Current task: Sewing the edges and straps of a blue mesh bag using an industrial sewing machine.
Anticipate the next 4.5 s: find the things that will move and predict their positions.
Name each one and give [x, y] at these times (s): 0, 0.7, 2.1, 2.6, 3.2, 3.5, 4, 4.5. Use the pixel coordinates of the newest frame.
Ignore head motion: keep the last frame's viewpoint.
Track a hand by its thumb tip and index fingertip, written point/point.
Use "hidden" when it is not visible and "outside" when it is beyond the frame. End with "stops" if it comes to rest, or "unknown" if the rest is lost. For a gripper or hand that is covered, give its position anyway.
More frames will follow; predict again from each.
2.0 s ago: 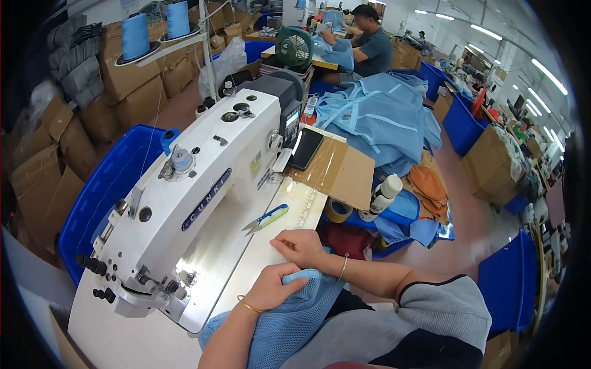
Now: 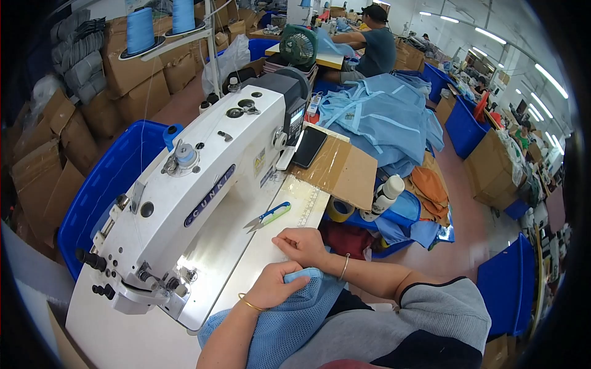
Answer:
light blue mesh bag: hidden [281, 321] [282, 321] [287, 318] outside outside hidden hidden

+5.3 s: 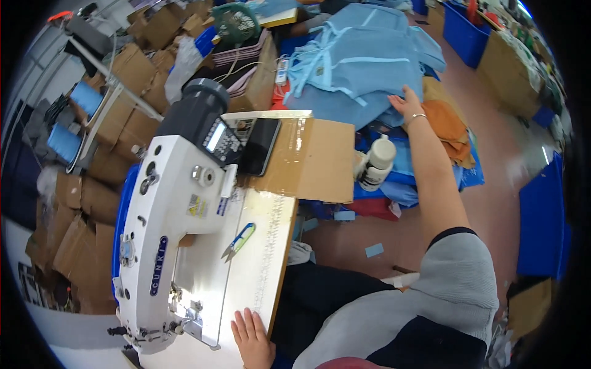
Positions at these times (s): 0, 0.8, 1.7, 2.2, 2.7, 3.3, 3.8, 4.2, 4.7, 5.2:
light blue mesh bag with pocket and straps: [368, 54] [353, 51] [388, 2] [472, 68] hidden outside outside outside outside outside
left hand: [267, 338]/[254, 313] [278, 337]/[254, 314] [264, 337]/[252, 312] [277, 331]/[251, 310] [336, 352]/[268, 349] unknown
right hand: [403, 85]/[400, 90] [385, 30]/[379, 36] unknown

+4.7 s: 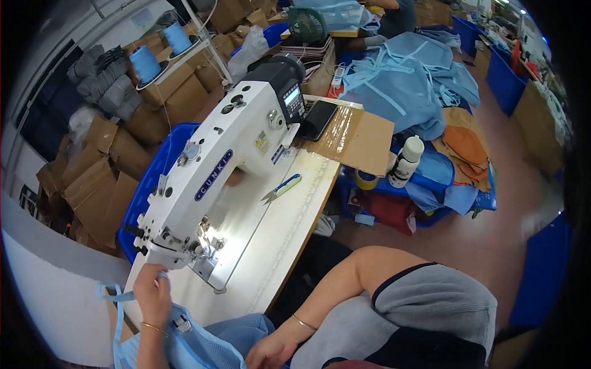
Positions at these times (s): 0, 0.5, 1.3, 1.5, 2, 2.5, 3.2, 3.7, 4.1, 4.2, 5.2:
light blue mesh bag with pocket and straps: [203, 343] [165, 331] [185, 345] [189, 343] [200, 351] [140, 367] [148, 343] [157, 338] [170, 318] [169, 313] [174, 329]
left hand: [159, 280]/[162, 275] [214, 318]/[216, 306] [226, 344]/[218, 329] [172, 345]/[159, 333] [132, 345]/[129, 336] unknown
right hand: outside [232, 368]/outside [206, 304]/[204, 299] [208, 317]/[204, 309] [271, 366]/[250, 363] [236, 340]/[199, 327] [229, 329]/[230, 318] [276, 344]/[268, 337] [273, 323]/[276, 314] [271, 319]/[275, 311] [269, 283]/[268, 280]

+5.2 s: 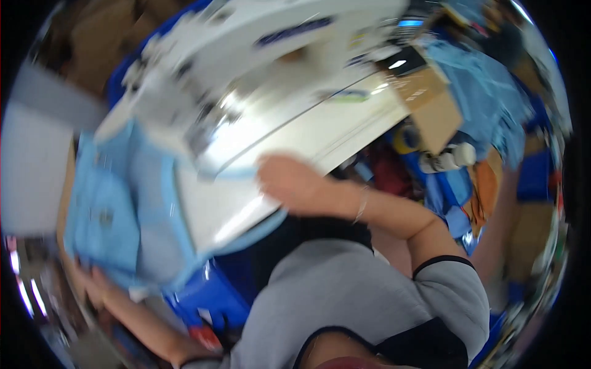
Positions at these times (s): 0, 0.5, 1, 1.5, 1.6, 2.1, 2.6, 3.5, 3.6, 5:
light blue mesh bag with pocket and straps: [129, 212] [132, 232] [127, 239] [118, 230] [111, 231] [120, 237] [126, 249] [129, 276] [128, 286] [171, 252]
left hand: [87, 262]/[76, 253] [77, 258]/[76, 250] [70, 260]/[69, 254] [63, 263]/[64, 256] [56, 269]/[56, 261] [55, 265]/[54, 257] [63, 264]/[60, 257] [54, 292]/[55, 288] [48, 294]/[48, 289] [233, 265]/[222, 242]
right hand: [270, 195]/[270, 190] [253, 228]/[243, 221] [225, 259]/[200, 250] [213, 252]/[197, 247] [208, 251]/[197, 247] [216, 266]/[213, 260] [195, 297]/[181, 283] [214, 273]/[208, 268] [207, 275]/[205, 271] [244, 248]/[234, 261]

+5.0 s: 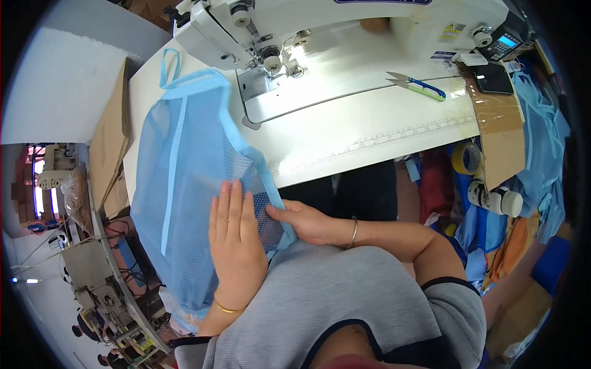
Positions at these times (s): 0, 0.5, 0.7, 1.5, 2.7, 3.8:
light blue mesh bag with pocket and straps: [194, 184] [204, 156] [198, 144] [198, 118] stops
left hand: [249, 220]/[248, 193] [249, 126]/[248, 106] [268, 122]/[264, 100] [287, 112]/[265, 78] [290, 134]/[277, 102] [285, 177]/[290, 158]
right hand: [269, 205]/[255, 214] [276, 193]/[263, 201] [284, 199]/[272, 207] [298, 199]/[288, 217] [291, 198]/[282, 216] [299, 211]/[293, 224]

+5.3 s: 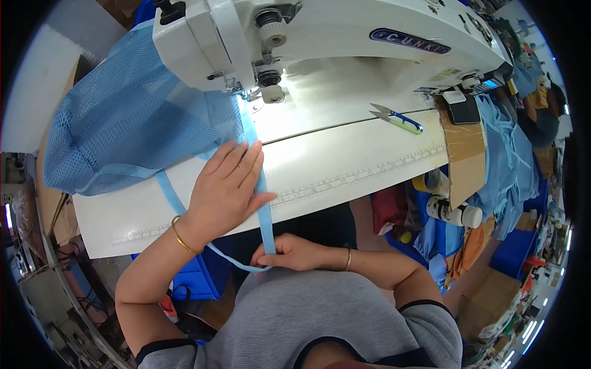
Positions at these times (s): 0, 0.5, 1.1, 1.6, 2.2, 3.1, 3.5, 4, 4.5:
light blue mesh bag with pocket and straps: [139, 120] [134, 113] [125, 99] [122, 94] [120, 84] [72, 87] [79, 110] [107, 114] [117, 114]
left hand: [267, 197]/[262, 155] [271, 203]/[255, 141] [270, 190]/[250, 129] [265, 171]/[246, 117] [236, 143]/[233, 117] [45, 140]/[49, 131] [89, 85]/[104, 58] [207, 156]/[203, 127] [208, 157]/[205, 131]
right hand: [259, 260]/[253, 265] [255, 258]/[248, 261] [249, 241]/[246, 249] [245, 212]/[240, 222] [239, 183]/[235, 192] [248, 167]/[232, 153] [236, 248]/[225, 243] [250, 247]/[241, 245] [256, 244]/[247, 244]

